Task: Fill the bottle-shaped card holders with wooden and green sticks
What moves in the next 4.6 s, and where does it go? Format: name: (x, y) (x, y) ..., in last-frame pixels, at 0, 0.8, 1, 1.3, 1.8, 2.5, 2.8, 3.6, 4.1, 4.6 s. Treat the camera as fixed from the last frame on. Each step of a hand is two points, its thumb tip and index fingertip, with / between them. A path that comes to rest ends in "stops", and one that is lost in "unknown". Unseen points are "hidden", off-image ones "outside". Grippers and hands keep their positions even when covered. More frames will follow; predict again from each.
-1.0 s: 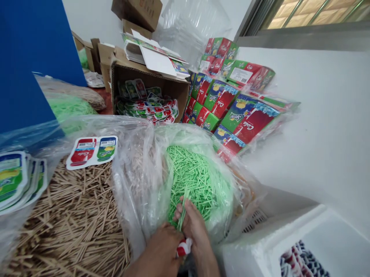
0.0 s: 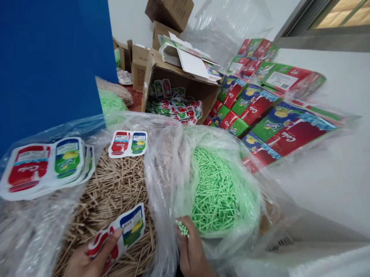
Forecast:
red and green bottle-print card holder: (119, 237) (105, 253) (104, 252) (104, 247) (111, 246) (116, 245) (110, 249) (140, 242) (142, 250) (128, 248)
bunch of green sticks: (183, 229) (136, 245) (138, 245) (144, 243) (148, 241) (150, 241) (156, 237) (163, 225) (158, 220) (143, 238)
left hand: (117, 227)/(117, 239) (117, 239)/(118, 242) (116, 237)/(116, 247) (116, 237)/(119, 234) (120, 240)/(121, 237) (122, 242)/(124, 235) (121, 240)/(123, 240) (142, 240)/(141, 248) (142, 251)/(146, 249) (137, 255)/(141, 244)
right hand: (181, 234)/(173, 221) (138, 246)/(129, 240) (139, 247)/(131, 241) (144, 246)/(135, 239) (147, 246)/(139, 238) (148, 246)/(141, 239) (151, 241)/(142, 242) (162, 221)/(153, 228) (157, 213)/(148, 225) (153, 245)/(146, 220)

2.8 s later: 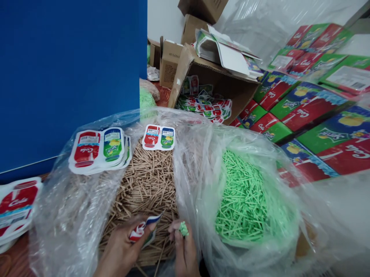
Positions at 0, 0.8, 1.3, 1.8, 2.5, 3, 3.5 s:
red and green bottle-print card holder: (145, 229) (168, 229) (169, 237) (161, 233) (153, 245) (119, 237) (105, 227)
bunch of green sticks: (183, 229) (193, 221) (187, 214) (174, 227) (167, 241) (138, 235) hidden
left hand: (153, 224)/(153, 224) (170, 228)/(168, 235) (168, 238)/(172, 238) (167, 241)/(170, 232) (161, 255)/(162, 239) (121, 235)/(126, 229) (91, 216)/(99, 228)
right hand: (180, 232)/(171, 231) (193, 216)/(182, 220) (187, 208)/(177, 216) (186, 237)/(177, 211) (174, 241)/(171, 225) (141, 236)/(133, 235) (128, 218)/(117, 219)

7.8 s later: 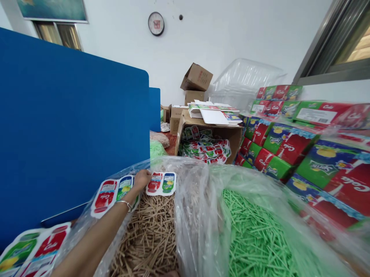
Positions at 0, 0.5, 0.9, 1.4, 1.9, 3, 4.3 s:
red and green bottle-print card holder: (161, 183) (163, 183) (161, 182) (160, 184) (161, 183) (169, 177) outside
left hand: (153, 176)/(151, 172) (155, 176)/(153, 174) (156, 174)/(154, 171) (152, 177)/(153, 175) (151, 176)/(153, 176) (150, 173)/(150, 170) outside

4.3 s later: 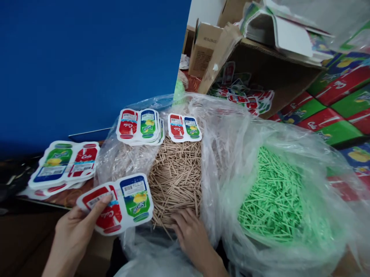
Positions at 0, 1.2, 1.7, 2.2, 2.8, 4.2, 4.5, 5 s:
red and green bottle-print card holder: (119, 204) (136, 214) (187, 235) (179, 224) (180, 239) (157, 193) (160, 194) (163, 193)
bunch of wooden sticks: hidden (184, 200) hidden hidden (186, 190) (202, 198) stops
left hand: (112, 197)/(107, 196) (125, 202)/(125, 206) (174, 212)/(181, 219) (170, 207)/(174, 216) (176, 238)/(177, 245) (151, 186)/(147, 188) (158, 187)/(153, 188) (163, 186)/(160, 188)
right hand: (177, 223)/(170, 218) (189, 208)/(180, 199) (172, 201)/(167, 185) (174, 198)/(169, 191) (187, 186)/(180, 185) (201, 201)/(194, 192) stops

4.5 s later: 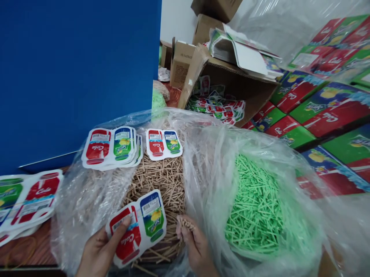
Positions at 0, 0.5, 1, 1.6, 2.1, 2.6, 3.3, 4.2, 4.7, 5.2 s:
red and green bottle-print card holder: (138, 227) (140, 226) (142, 220) (157, 240) (158, 249) (155, 253) (155, 257) (168, 237) (162, 234) (133, 219)
bunch of wooden sticks: (186, 225) (186, 225) (186, 225) (199, 213) (175, 211) (172, 215) (165, 220) (178, 212) (174, 213) (130, 207)
left hand: (134, 220)/(130, 220) (140, 218)/(138, 219) (142, 221)/(138, 223) (158, 224)/(150, 236) (167, 242)/(165, 235) (162, 242)/(162, 238) (162, 248)/(157, 251) (167, 220)/(176, 226) (152, 213)/(165, 220) (106, 216)/(126, 210)
right hand: (185, 230)/(177, 219) (185, 229)/(176, 219) (185, 228)/(175, 220) (195, 218)/(187, 211) (171, 212)/(161, 226) (166, 216)/(153, 226) (161, 220)/(149, 227) (180, 215)/(171, 198) (182, 208)/(172, 206) (167, 233)/(157, 225)

